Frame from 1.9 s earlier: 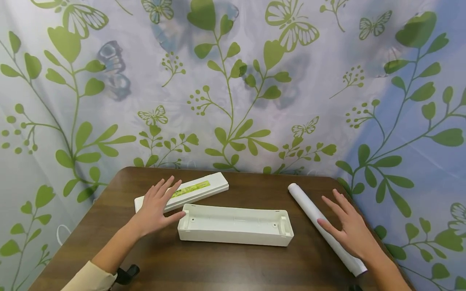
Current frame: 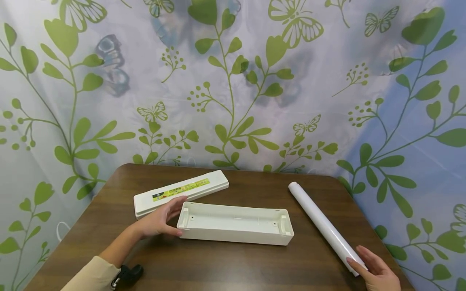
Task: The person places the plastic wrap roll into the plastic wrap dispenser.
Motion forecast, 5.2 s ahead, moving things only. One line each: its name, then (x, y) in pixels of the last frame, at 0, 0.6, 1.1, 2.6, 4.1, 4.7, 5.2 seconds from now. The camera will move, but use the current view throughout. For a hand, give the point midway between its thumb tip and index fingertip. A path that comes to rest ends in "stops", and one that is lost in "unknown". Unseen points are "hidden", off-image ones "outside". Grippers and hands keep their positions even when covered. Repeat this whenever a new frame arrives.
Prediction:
white plastic wrap roll: (325, 226) (326, 227) (326, 227) (328, 224) (323, 214) (315, 204) (306, 199)
right hand: (360, 251) (354, 253) (354, 256) (355, 249) (355, 235) (350, 227) (343, 220)

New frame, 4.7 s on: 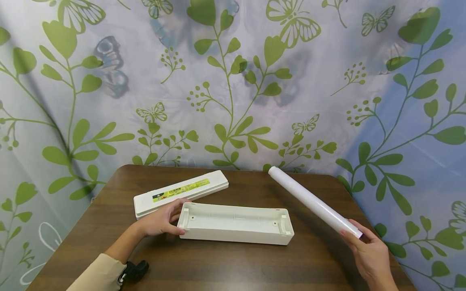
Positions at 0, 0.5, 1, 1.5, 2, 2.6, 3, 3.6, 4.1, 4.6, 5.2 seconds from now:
white plastic wrap roll: (315, 203) (305, 198) (294, 195) (283, 194) (272, 196) (257, 202) (249, 204) (241, 208) (238, 211) stops
right hand: (350, 225) (343, 218) (334, 214) (326, 209) (315, 207) (301, 207) (293, 208) (286, 209) (282, 211) stops

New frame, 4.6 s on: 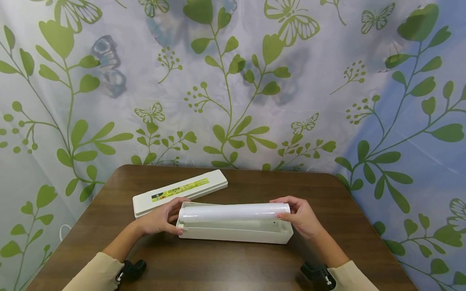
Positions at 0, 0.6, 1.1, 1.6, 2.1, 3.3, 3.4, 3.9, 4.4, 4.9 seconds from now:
right hand: (279, 210) (279, 213) (278, 216) (277, 219) (276, 221) (274, 222) (275, 220) (279, 215) (284, 210) (288, 212)

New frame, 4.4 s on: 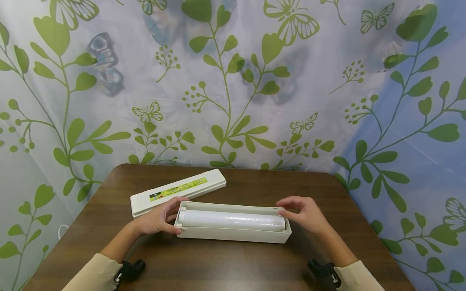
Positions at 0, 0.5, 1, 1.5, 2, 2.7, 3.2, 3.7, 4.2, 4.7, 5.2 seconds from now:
left hand: (187, 216) (187, 216) (187, 215) (179, 213) (169, 209) (153, 201) (138, 194) (130, 191) (140, 200) (142, 203) (146, 205)
right hand: (283, 209) (287, 211) (289, 217) (288, 219) stops

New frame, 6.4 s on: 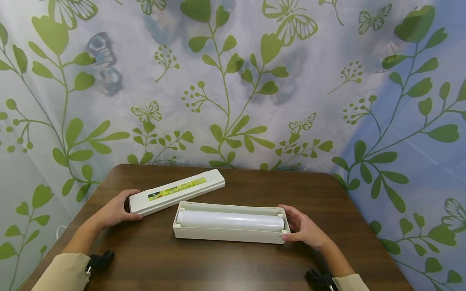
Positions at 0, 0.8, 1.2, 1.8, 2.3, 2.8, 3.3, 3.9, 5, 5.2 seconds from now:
white dispenser lid with yellow-green label: (178, 190) (178, 189) (178, 188) (176, 187) (176, 186) (179, 184) (188, 185) (199, 191) (213, 201) (214, 201)
left hand: (143, 205) (143, 204) (143, 202) (141, 200) (140, 200) (142, 199) (149, 198) (158, 201) (170, 203) (170, 203)
right hand: (284, 221) (284, 222) (284, 222) (286, 221) (283, 217) (277, 208) (270, 198) (268, 194) (266, 199) (266, 200)

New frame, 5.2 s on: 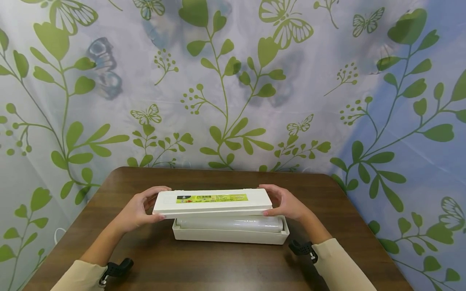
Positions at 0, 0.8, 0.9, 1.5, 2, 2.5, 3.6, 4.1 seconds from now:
white dispenser lid with yellow-green label: (213, 201) (218, 201) (219, 201) (227, 202) (228, 206) (229, 209) stops
left hand: (170, 204) (175, 202) (176, 201) (182, 201) (185, 204) (186, 207) stops
right hand: (265, 200) (270, 201) (271, 201) (278, 205) (280, 209) (280, 210) (281, 211) (283, 213)

